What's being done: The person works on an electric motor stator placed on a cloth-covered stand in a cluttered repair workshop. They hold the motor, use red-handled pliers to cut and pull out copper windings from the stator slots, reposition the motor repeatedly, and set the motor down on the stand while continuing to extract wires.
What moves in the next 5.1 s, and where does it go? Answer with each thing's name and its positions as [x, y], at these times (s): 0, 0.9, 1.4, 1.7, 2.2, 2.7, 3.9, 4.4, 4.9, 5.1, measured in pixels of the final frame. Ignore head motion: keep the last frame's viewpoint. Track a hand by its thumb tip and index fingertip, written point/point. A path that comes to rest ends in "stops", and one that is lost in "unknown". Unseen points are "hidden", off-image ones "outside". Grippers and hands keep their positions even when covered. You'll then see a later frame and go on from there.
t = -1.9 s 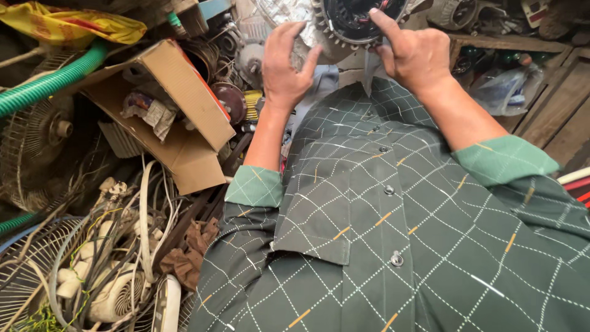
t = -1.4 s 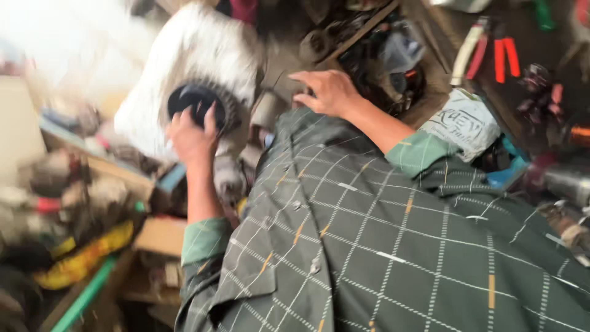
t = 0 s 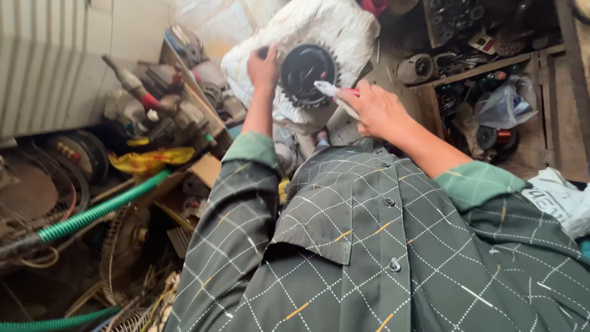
pliers with red and white handles: [339, 95] [334, 95] [339, 105] [372, 121] [366, 108] [343, 111] [348, 99] [338, 100] [349, 108] [350, 107]
bundle of copper winding wire: [318, 76] [314, 83] [329, 100] [330, 86] [316, 85] [315, 91] [301, 89] [312, 89] [323, 89] [333, 44]
left hand: [277, 35]/[268, 40] [288, 62]/[287, 69] [288, 61]/[283, 67] [309, 56]/[299, 62] [318, 83]/[316, 101] [309, 98]/[310, 116] [293, 81]/[298, 81] unknown
right hand: [365, 120]/[336, 91] [346, 122]/[354, 107] [343, 123]/[353, 108] [387, 146]/[381, 129] [375, 139]/[352, 117] [358, 142]/[337, 130] [372, 129]/[354, 105] [360, 120]/[358, 101] [368, 119]/[354, 110] [363, 114]/[355, 98]

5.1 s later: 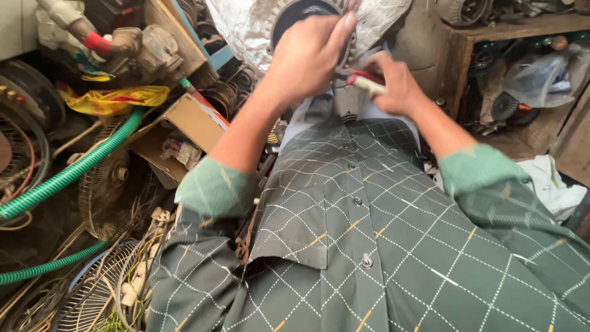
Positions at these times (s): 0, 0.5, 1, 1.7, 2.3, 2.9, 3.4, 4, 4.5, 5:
pliers with red and white handles: [356, 79] [371, 16] [312, 54] [328, 60] stops
bundle of copper winding wire: [350, 9] [153, 49] [231, 99] [217, 156] [182, 74] [265, 100] [311, 88] [342, 110] [380, 195] outside
left hand: [356, 9]/[338, 37] [168, 80]/[201, 103] [191, 85]/[222, 112] [176, 159]/[196, 146] [213, 104]/[210, 107] [256, 144]/[259, 98] [235, 66]/[232, 58] [345, 83]/[340, 58] [389, 175]/[380, 148] [518, 117]/[491, 137]
right hand: [371, 87]/[366, 64] [367, 74]/[378, 36] [301, 127]/[301, 114] [355, 78]/[344, 97] [314, 113]/[327, 103] [279, 123]/[260, 67] [407, 136]/[365, 139] [343, 161]/[364, 129] [502, 262]/[440, 227] [571, 184]/[539, 153]

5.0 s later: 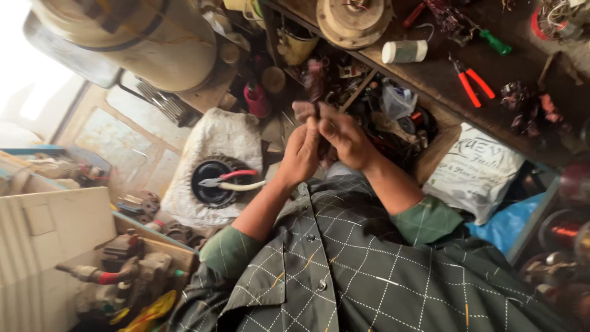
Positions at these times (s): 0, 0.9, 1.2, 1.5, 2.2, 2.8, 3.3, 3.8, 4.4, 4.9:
finned electric motor stator: [216, 182] [216, 182] [216, 182] [209, 180] [214, 185] [234, 184] [224, 184] [211, 186] stops
pliers with red and white handles: [226, 182] [226, 182] [215, 183] [251, 156] [241, 187] [244, 185] [255, 183] [252, 183] [244, 197] [245, 200]
bundle of dark copper winding wire: hidden hidden hidden [214, 181] [214, 181] [226, 185] [236, 190] [228, 192] [224, 198] [227, 193]
left hand: [310, 121]/[326, 139] [219, 231]/[218, 232] [221, 202]/[206, 201] [235, 182]/[209, 182] [206, 181]/[195, 189] [213, 176]/[216, 185] [206, 180]/[210, 186] [202, 182]/[192, 185] [221, 196]/[230, 208] [227, 198]/[235, 207]
right hand: [320, 118]/[313, 123] [337, 51]/[350, 30] [254, 193]/[227, 174] [285, 176]/[275, 154] [281, 198]/[252, 184] [285, 191]/[267, 173] [284, 188]/[270, 175] [285, 187]/[273, 178] [278, 207]/[256, 209] [275, 217]/[262, 209]

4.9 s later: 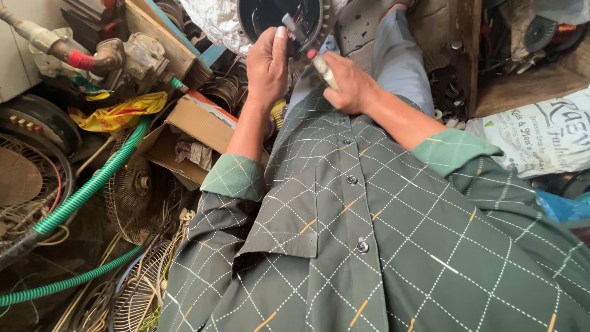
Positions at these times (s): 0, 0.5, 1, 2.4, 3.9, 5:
pliers with red and white handles: [312, 53] [315, 53] [307, 34] [316, 45] [303, 66] [315, 28]
bundle of dark copper winding wire: [293, 28] [278, 17] [277, 28] [252, 22] [236, 45] outside
left hand: [284, 29]/[287, 46] [270, 15]/[277, 33] [294, 30]/[276, 32] [241, 5]/[252, 18] [244, 64]/[257, 67] outside
right hand: [328, 87]/[319, 66] [337, 84]/[308, 62] [328, 68]/[328, 53] [344, 78]/[336, 52] [340, 97]/[314, 68] [340, 50]/[338, 26]

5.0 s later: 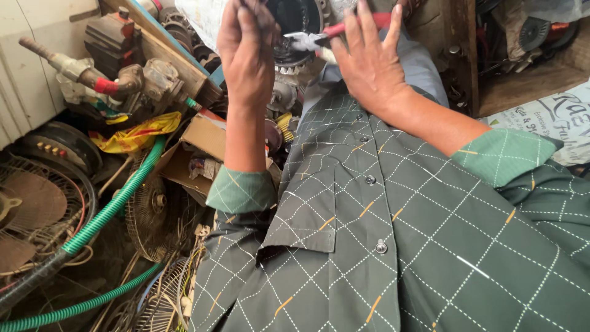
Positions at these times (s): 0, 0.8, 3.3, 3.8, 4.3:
finned electric motor stator: [293, 30] [293, 30] [296, 20] [310, 40] [296, 34]
pliers with red and white handles: [324, 41] [330, 43] outside outside hidden
bundle of dark copper winding wire: [258, 17] outside hidden hidden hidden
left hand: [244, 12]/[256, 19] outside unknown
right hand: [347, 60]/[344, 38] [341, 60]/[343, 37] [299, 40]/[302, 28] [308, 30]/[306, 36] outside

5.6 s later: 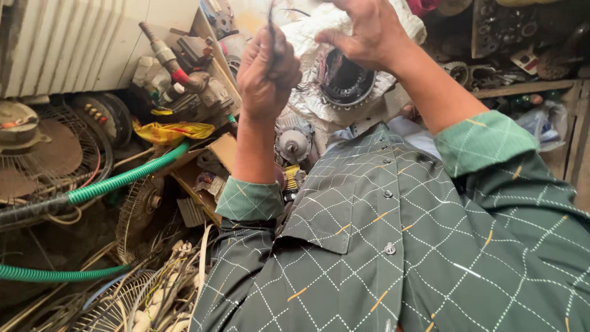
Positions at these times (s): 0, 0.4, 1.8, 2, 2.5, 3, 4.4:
bundle of dark copper winding wire: [272, 39] [278, 70] [283, 64] [280, 38] [304, 36] [335, 26] [352, 43]
left hand: [259, 36]/[278, 53] [201, 30]/[215, 38] [225, 14]/[247, 26] [251, 14]/[274, 20] [294, 20]/[305, 42] [324, 26]/[331, 52] [359, 85]/[346, 84]
right hand: [319, 35]/[328, 5] [356, 65]/[351, 63] outside [345, 85]/[337, 82] [357, 94]/[349, 84] [372, 32]/[377, 26] [374, 52]/[379, 54]

